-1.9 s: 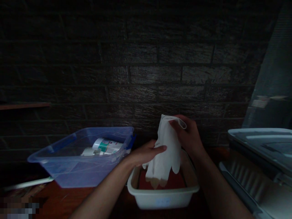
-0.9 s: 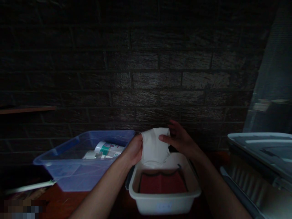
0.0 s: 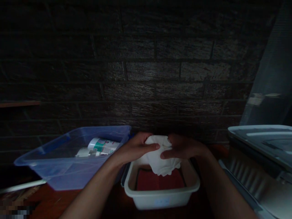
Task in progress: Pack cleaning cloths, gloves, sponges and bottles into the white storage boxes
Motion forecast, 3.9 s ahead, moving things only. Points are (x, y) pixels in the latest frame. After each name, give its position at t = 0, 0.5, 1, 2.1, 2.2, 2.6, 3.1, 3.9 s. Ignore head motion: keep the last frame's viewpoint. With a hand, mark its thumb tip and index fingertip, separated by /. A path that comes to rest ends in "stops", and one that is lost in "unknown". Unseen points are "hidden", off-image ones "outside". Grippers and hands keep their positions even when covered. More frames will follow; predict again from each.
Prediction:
white disposable gloves: (162, 156) (155, 143) (161, 159) (165, 157) (167, 155) (170, 153) (162, 159) (161, 154)
left hand: (162, 146)/(162, 146) (156, 135)/(157, 133) (157, 151)/(156, 147) (162, 147)/(154, 144) (171, 167)/(158, 157) (164, 157)/(166, 155) (157, 138)/(156, 142) (162, 139)/(161, 129)
right hand: (163, 158)/(161, 152) (160, 140)/(159, 140) (165, 154)/(163, 148) (160, 147)/(161, 149) (161, 145)/(161, 148) (163, 140)/(163, 144) (160, 130)/(164, 149) (160, 135)/(157, 133)

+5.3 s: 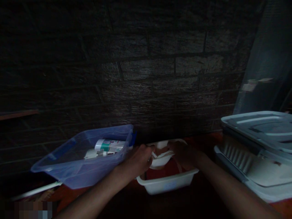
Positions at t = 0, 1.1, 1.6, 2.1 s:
white disposable gloves: (162, 157) (165, 170) hidden hidden
left hand: (151, 157)/(157, 154) (161, 170)/(164, 165) (163, 166)/(168, 163) (162, 171)/(165, 169)

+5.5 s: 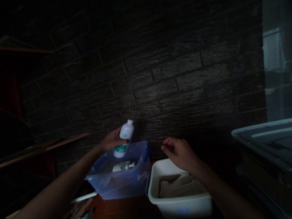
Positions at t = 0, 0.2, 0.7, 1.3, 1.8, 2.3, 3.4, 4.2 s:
white bottle with teal label: hidden (143, 133) (158, 136) (158, 140) (162, 141) (165, 140) stops
right hand: (163, 147)/(163, 147) (157, 153)/(159, 136) (159, 153)/(162, 145) (158, 159)/(163, 149) (158, 150)/(161, 144) (169, 139)/(168, 147) (172, 137)/(171, 146) (173, 137)/(172, 147)

